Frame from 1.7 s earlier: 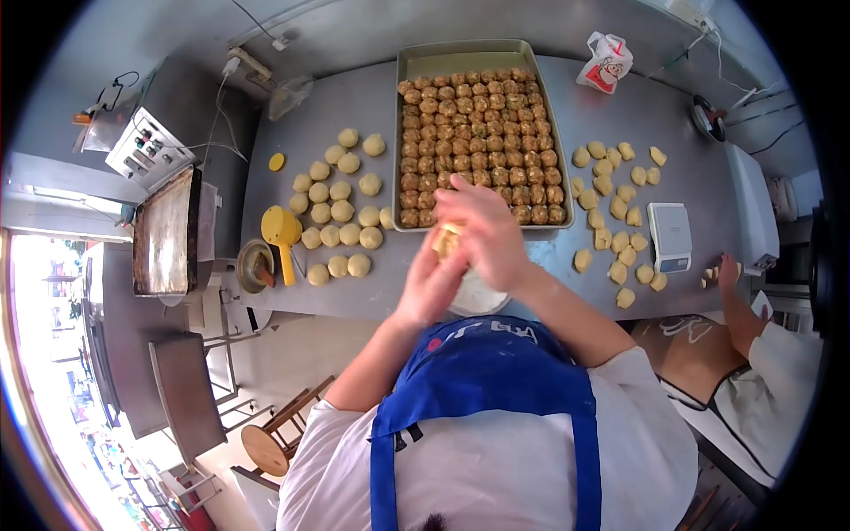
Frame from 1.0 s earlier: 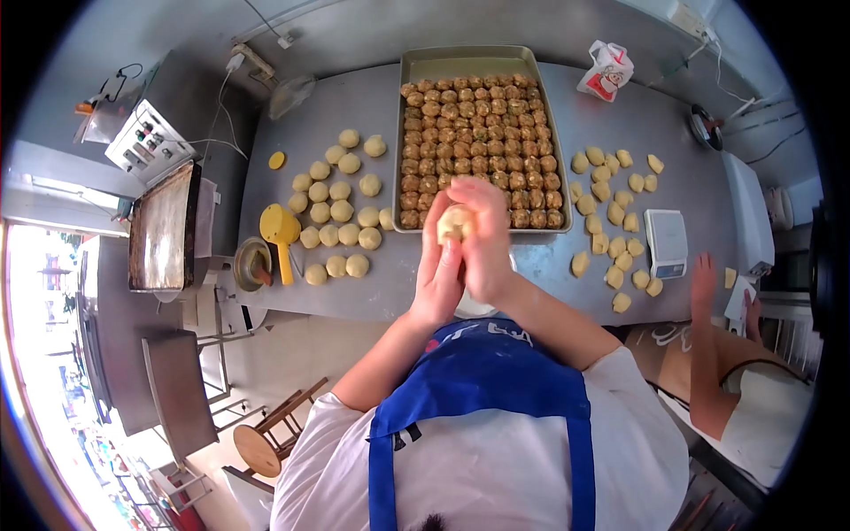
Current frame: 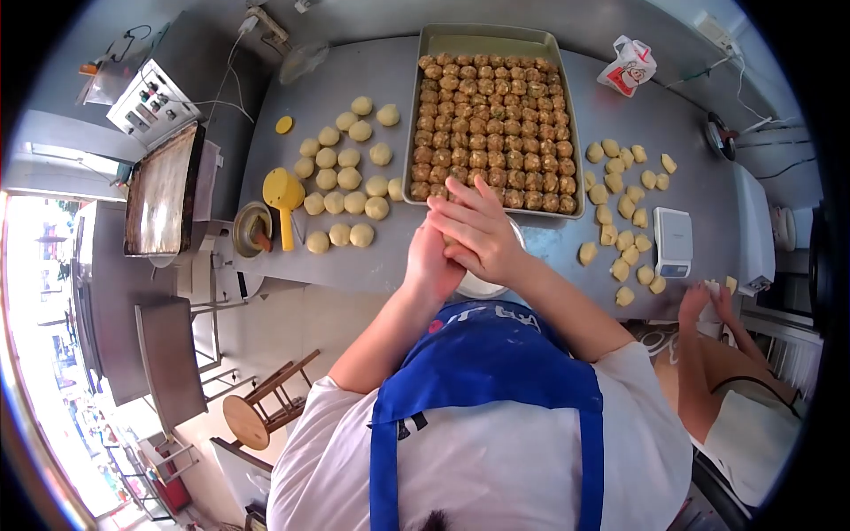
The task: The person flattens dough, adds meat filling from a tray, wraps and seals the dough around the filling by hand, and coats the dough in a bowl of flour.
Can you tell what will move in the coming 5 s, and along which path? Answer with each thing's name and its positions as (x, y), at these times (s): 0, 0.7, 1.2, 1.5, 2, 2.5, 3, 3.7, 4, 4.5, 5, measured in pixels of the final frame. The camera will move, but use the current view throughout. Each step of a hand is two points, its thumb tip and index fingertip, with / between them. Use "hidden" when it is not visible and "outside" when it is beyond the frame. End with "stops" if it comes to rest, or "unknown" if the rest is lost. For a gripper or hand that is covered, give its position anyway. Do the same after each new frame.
pale yellow dough piece: (452, 242) (351, 259) stops
pale yellow dough piece: (587, 252) (587, 252) (587, 252) (589, 251) (479, 258) (462, 244) (508, 236) (481, 198) (483, 214) (504, 208) (491, 211)
brown meat filling ball: hidden hidden hidden hidden hidden hidden hidden (538, 83) (538, 82) (511, 206) (495, 211)
left hand: (425, 199)/(456, 189) (340, 251)/(341, 245) (451, 217)/(487, 228) (451, 221)/(481, 227) (444, 205)/(503, 213) (424, 205)/(475, 199) (484, 173)/(526, 185) (468, 177)/(482, 174) (467, 195)/(478, 195) (503, 196)/(517, 196) (471, 207)/(493, 197)
right hand: (447, 250)/(435, 213) (482, 284)/(476, 248) (478, 290)/(471, 263) (583, 259)/(591, 241) (465, 249)/(470, 204) (448, 220)/(442, 203) (524, 148)/(498, 142) (535, 85)/(549, 83) (532, 82)/(548, 81) (502, 213)/(508, 171) (477, 225)/(488, 188)

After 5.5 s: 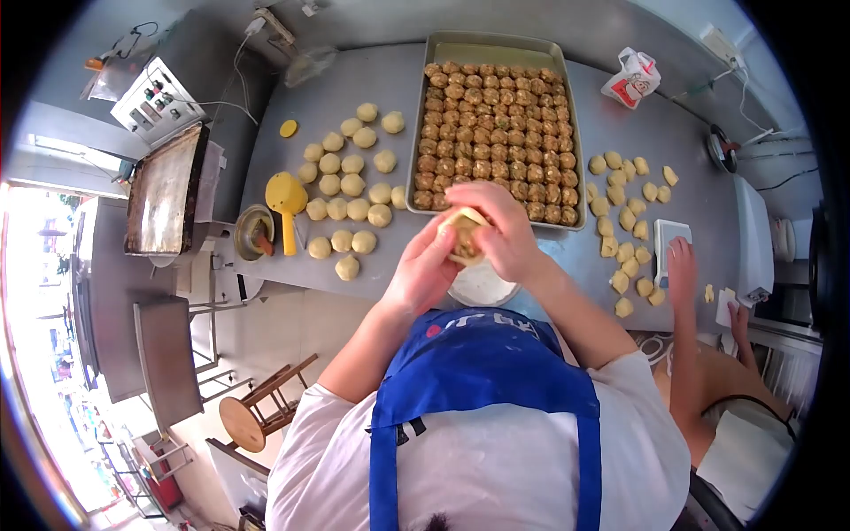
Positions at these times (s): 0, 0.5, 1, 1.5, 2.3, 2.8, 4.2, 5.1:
pale yellow dough piece: (464, 235) (462, 230) (474, 221) (469, 211) (403, 219) (334, 151) (310, 133) (310, 133)
pale yellow dough piece: (606, 227) (606, 227) (606, 227) (606, 227) (606, 227) (606, 227) (605, 224) (449, 272)
brown meat filling ball: (465, 238) (472, 229) (479, 220) hidden hidden hidden hidden hidden
left hand: (441, 222)/(463, 200) (460, 229)/(473, 200) (456, 219)/(470, 184) (451, 224)/(458, 182) (384, 199)/(425, 194) (356, 145)/(360, 147) (453, 241)/(478, 240) (441, 230)/(498, 243)
right hand: (470, 229)/(457, 199) (474, 223)/(453, 214) (470, 205)/(456, 205) (480, 211)/(457, 192) (393, 229)/(389, 195) (441, 252)/(455, 213) (606, 224)/(611, 221) (437, 280)/(449, 239)

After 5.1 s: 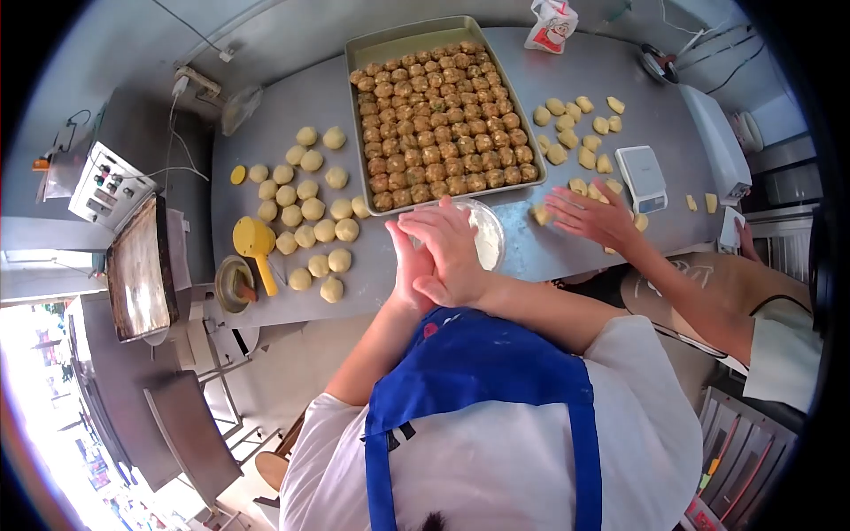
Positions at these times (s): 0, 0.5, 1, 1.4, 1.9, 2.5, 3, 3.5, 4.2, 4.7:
pale yellow dough piece: (425, 259) (441, 274) (431, 231) (455, 194) (448, 198) (457, 192) (453, 212) (453, 203) (438, 207) (447, 216)
brown meat filling ball: hidden hidden hidden hidden (468, 36) (465, 190) (457, 209) (453, 202) hidden hidden
left hand: (403, 220)/(463, 215) (384, 224)/(447, 209) (361, 179)/(439, 164) (423, 176)/(445, 165) (440, 181)/(445, 179) (439, 188)/(459, 183) (433, 202)/(452, 189) (432, 196)/(451, 176) (442, 202)/(440, 171) (440, 211)/(432, 173)
right hand: (411, 267)/(410, 223) (422, 216)/(412, 227) (436, 201)/(431, 186) (451, 53)/(455, 55) (463, 38)/(472, 35) (448, 222)/(442, 177) (454, 221)/(443, 191) (451, 205)/(437, 183) (451, 185)/(433, 188) (442, 200)/(430, 198)

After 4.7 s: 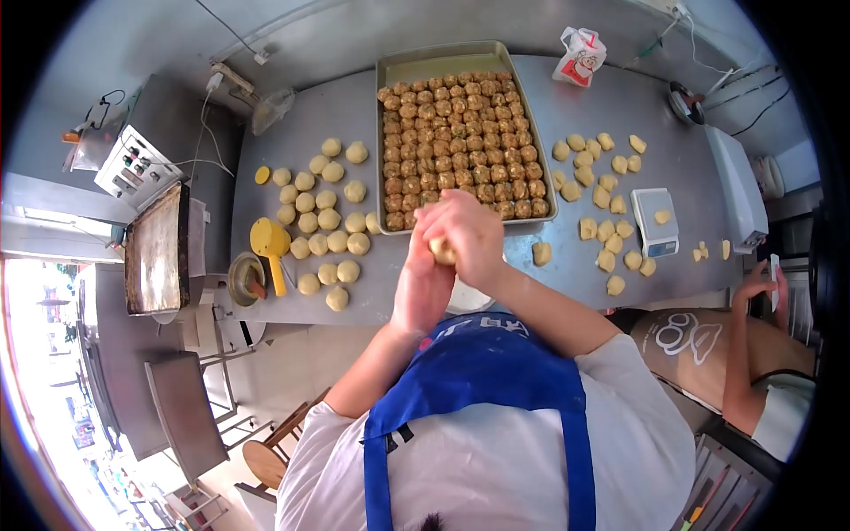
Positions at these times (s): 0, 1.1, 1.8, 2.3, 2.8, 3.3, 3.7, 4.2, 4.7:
pale yellow dough piece: (444, 250) (425, 272) (361, 289) stops
pale yellow dough piece: (541, 252) (541, 252) (541, 252) (536, 248) (445, 279) (439, 295) (448, 264) (438, 215) (444, 240)
left hand: (434, 246)/(433, 207) (393, 246)/(415, 232) (404, 252)/(407, 243) (427, 248)/(454, 249) (406, 232)/(452, 223) (381, 239)/(441, 226) (397, 207)/(468, 213) (420, 197)/(434, 191) (435, 215)/(444, 214)
right hand: (436, 238)/(424, 235) (406, 283)/(389, 254) (471, 308)/(462, 277) (529, 259)/(531, 239) (422, 279)/(418, 237) (416, 248)/(401, 235) (437, 204)/(422, 194) (471, 91)/(477, 92) (475, 78)/(487, 76)

